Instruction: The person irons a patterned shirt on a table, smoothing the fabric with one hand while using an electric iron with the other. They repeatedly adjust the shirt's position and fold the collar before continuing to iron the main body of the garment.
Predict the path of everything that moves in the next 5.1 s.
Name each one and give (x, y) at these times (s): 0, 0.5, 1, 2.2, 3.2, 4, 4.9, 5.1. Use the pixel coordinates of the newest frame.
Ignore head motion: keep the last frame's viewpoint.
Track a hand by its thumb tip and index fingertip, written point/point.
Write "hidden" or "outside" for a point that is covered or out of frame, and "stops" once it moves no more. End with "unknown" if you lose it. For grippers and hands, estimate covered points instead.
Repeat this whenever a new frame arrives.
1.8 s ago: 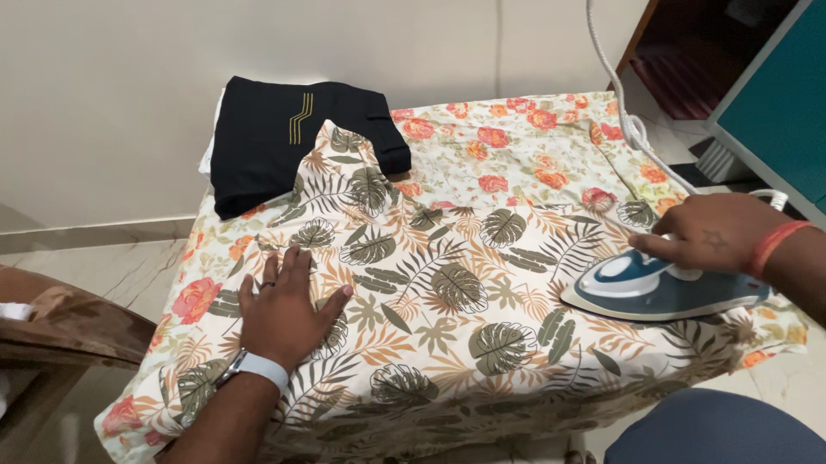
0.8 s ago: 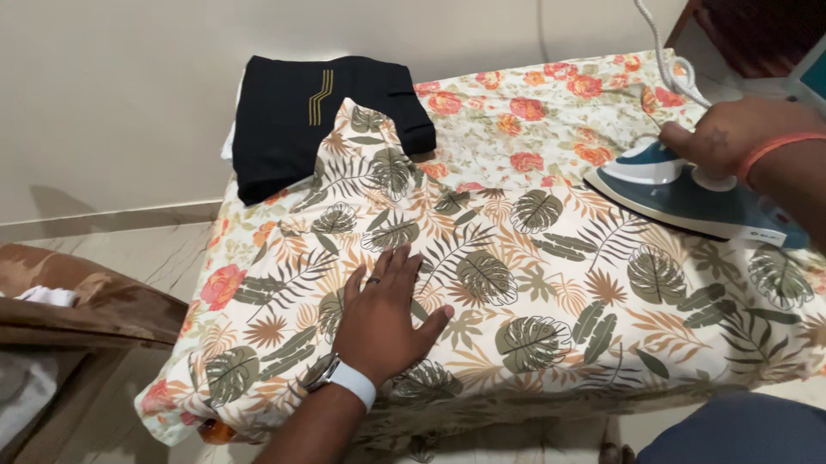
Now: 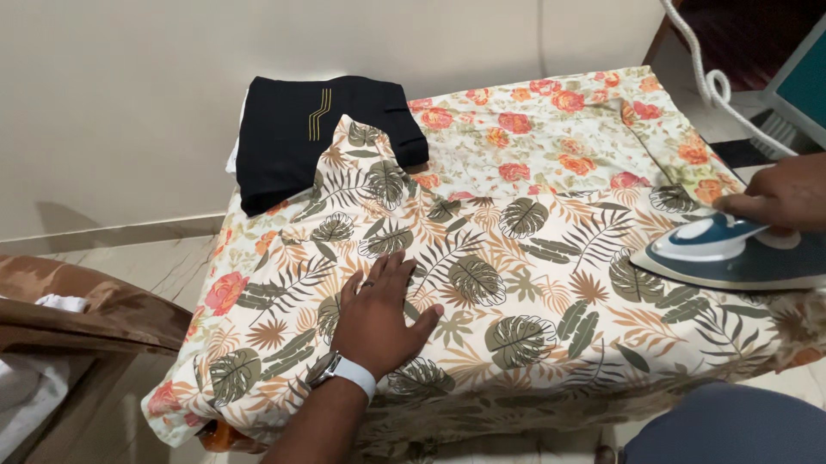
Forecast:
teal and white electric iron: (733, 253) (739, 266) (700, 206) (592, 111) (579, 110) stops
left hand: (435, 311)/(410, 264) (434, 309)/(408, 263) (433, 303)/(397, 261) (424, 291)/(400, 263) (422, 290)/(394, 253) (378, 286)/(331, 248) (338, 279)/(283, 257) (337, 279)/(279, 257)
right hand: (715, 207)/(765, 227) (724, 220)/(758, 225) (682, 149)/(722, 171) (678, 98)/(622, 105) (460, 278)/(473, 223) (513, 255)/(530, 207) (547, 250)/(582, 228) (524, 258)/(550, 231)

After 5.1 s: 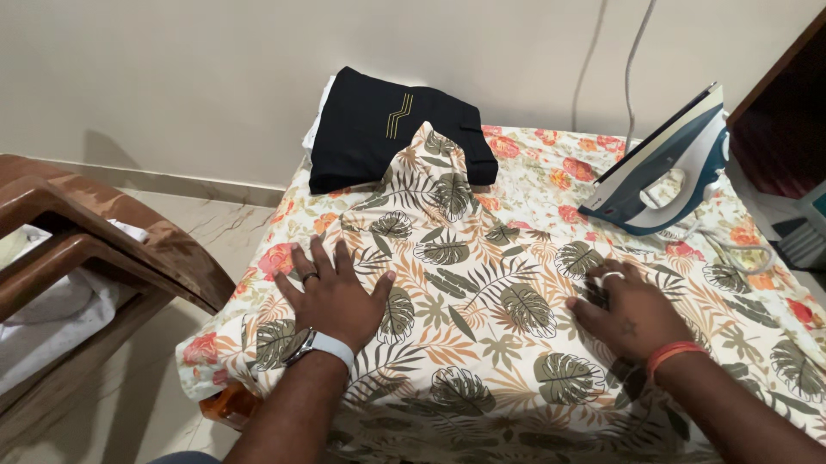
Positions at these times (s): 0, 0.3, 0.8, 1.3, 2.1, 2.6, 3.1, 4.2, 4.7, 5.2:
leaf-patterned shirt: (501, 322) (501, 322) (501, 322) (501, 322) (501, 322) (501, 322) (501, 322) (510, 329) (510, 343) (558, 334)
left hand: (388, 277)/(335, 242) (388, 273)/(332, 241) (386, 275)/(335, 244) (383, 275)/(343, 254) (382, 281)/(335, 248) (383, 282)/(338, 248) (380, 281)/(336, 247) (320, 303)/(300, 292) (369, 295)/(358, 287) (416, 358)/(406, 344)
right hand: (571, 302)/(598, 283) (557, 300)/(572, 284) (552, 301)/(564, 285) (550, 301)/(555, 283) (549, 299)/(554, 289) (549, 298)/(553, 291) (531, 301)/(544, 308) (505, 289)/(506, 281) (481, 301)/(481, 294) (440, 349)/(441, 325)

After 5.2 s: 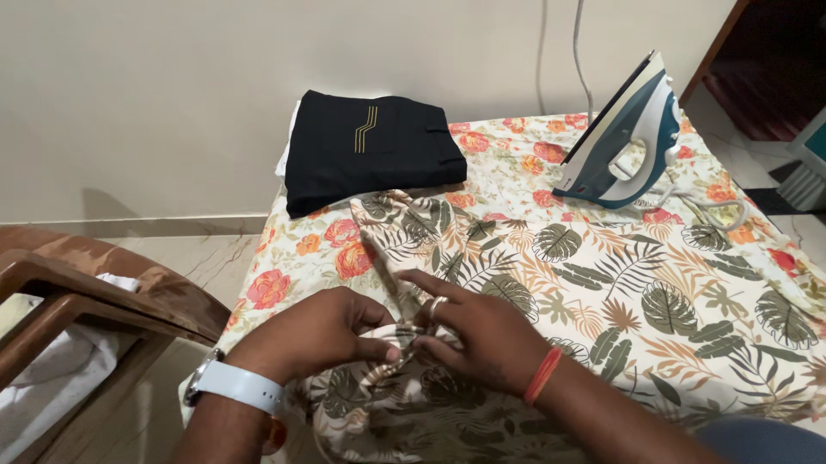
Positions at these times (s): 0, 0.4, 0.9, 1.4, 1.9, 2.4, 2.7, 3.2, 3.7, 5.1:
leaf-patterned shirt: (542, 316) (553, 342) (554, 345) (553, 345) (552, 345) (546, 340) (535, 344) stops
left hand: (396, 359)/(389, 347) (376, 389)/(369, 344) (389, 364)/(366, 371) (437, 290)/(439, 302) (488, 360)/(420, 279) (438, 307)/(415, 298) (431, 295)/(424, 283) (430, 292)/(430, 275) (440, 295)/(436, 282) (455, 297)/(456, 279)
right hand: (421, 347)/(421, 324) (465, 276)/(469, 267) (465, 286)/(465, 265) (442, 323)/(460, 299) (484, 257)/(485, 258) (484, 254)/(484, 227) (486, 258)/(484, 226) (486, 278)/(492, 243) (487, 275)/(492, 250) (488, 275)/(477, 248)

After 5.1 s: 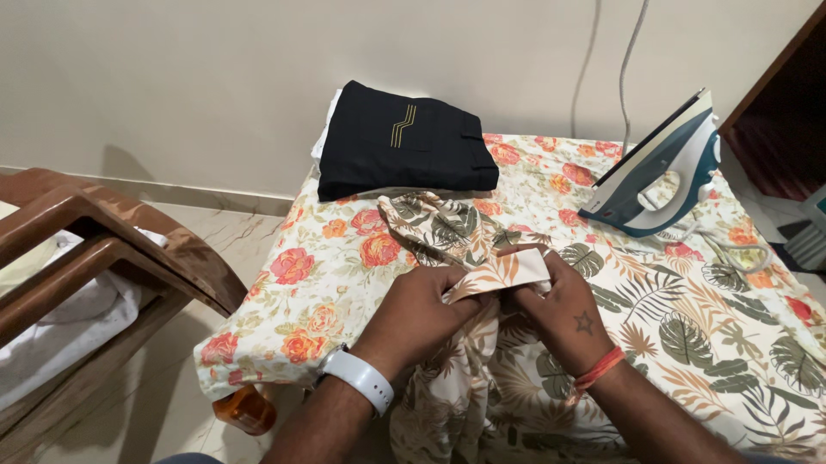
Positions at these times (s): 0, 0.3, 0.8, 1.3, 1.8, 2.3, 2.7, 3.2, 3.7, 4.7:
leaf-patterned shirt: (542, 358) (541, 358) (542, 360) (544, 354) (542, 350) (523, 336) (508, 325) (524, 337) (518, 359) (552, 333)
left hand: (479, 301)/(480, 285) (479, 303)/(481, 288) (480, 304)/(482, 289) (467, 337)/(462, 305) (456, 396)/(426, 374) (380, 272)/(407, 225) (365, 256)/(383, 199) (392, 312)/(339, 322) (448, 256)/(447, 273) (453, 319)/(435, 324)
right hand: (512, 285)/(503, 258) (512, 296)/(500, 265) (511, 292)/(498, 262) (528, 278)/(511, 275) (548, 261)/(531, 255) (603, 230)/(579, 222) (644, 230)/(588, 219) (669, 190)/(634, 192) (498, 298)/(513, 212) (597, 222)/(581, 203)

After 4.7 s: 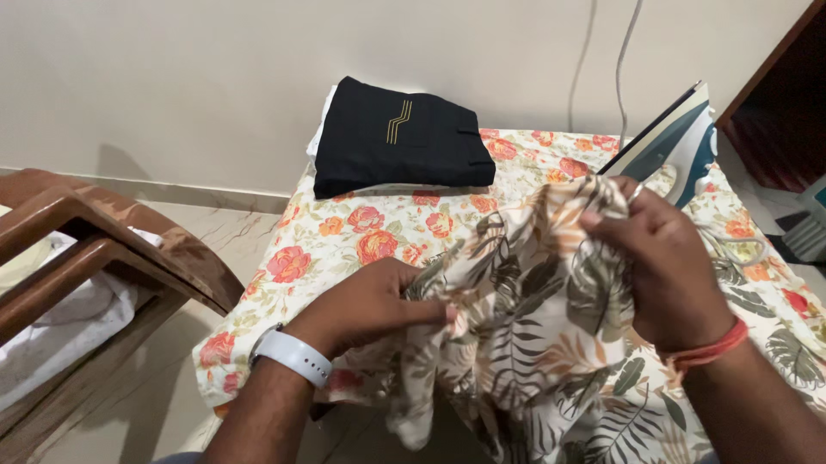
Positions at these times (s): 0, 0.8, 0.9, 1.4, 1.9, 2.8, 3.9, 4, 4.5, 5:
leaf-patterned shirt: (549, 329) (546, 367) (547, 368) (553, 369) (578, 334) (604, 353) (610, 359) (600, 360) (557, 301) (509, 306)
left hand: (450, 316)/(432, 321) (482, 347)/(499, 316) (485, 348)/(499, 319) (485, 358)/(475, 306) (492, 371)/(492, 329) (491, 296)/(507, 302) (501, 444)/(536, 386) (432, 419)/(466, 375) (200, 269)/(210, 246) (333, 186)/(323, 158)
right hand: (592, 217)/(576, 198) (511, 338)/(491, 260) (504, 359)/(482, 291) (529, 301)/(514, 300) (622, 200)/(603, 202) (585, 258)/(556, 252) (574, 270)/(565, 271) (573, 253)/(563, 253) (764, 126)/(734, 118) (744, 183)/(737, 177)

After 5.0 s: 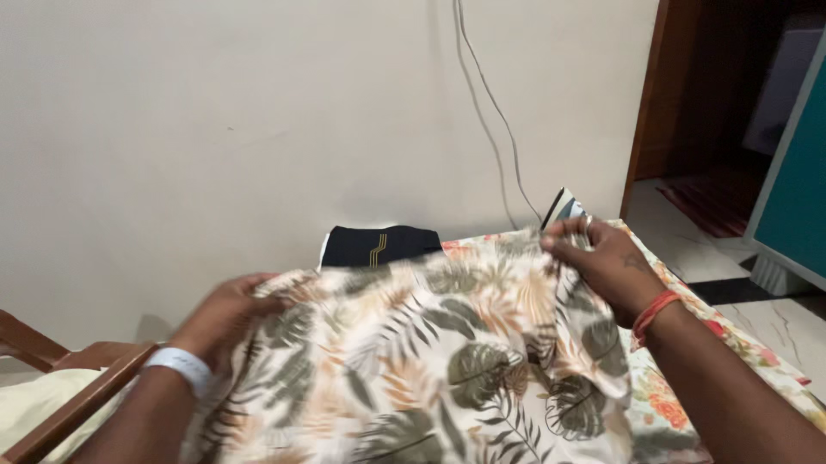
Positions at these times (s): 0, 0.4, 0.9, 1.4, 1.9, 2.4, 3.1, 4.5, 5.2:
leaf-patterned shirt: (426, 361) (489, 368) (459, 388) (462, 385) (497, 397) (454, 412) (464, 377) (443, 368) (458, 406)
left hand: (285, 299)/(279, 280) (300, 342)/(314, 330) (319, 344)/(294, 335) (311, 346)/(318, 349) (291, 328)/(317, 322) (295, 343)/(306, 349) (261, 331)/(282, 326) (218, 295)/(233, 293) (300, 379)/(291, 394)
right hand: (547, 242)/(551, 238) (621, 248)/(613, 232) (572, 311)/(598, 283) (623, 308)/(625, 316) (666, 257)/(658, 265) (589, 335)/(612, 359) (643, 276)/(579, 273) (727, 249)/(724, 258) (649, 347)/(652, 365)

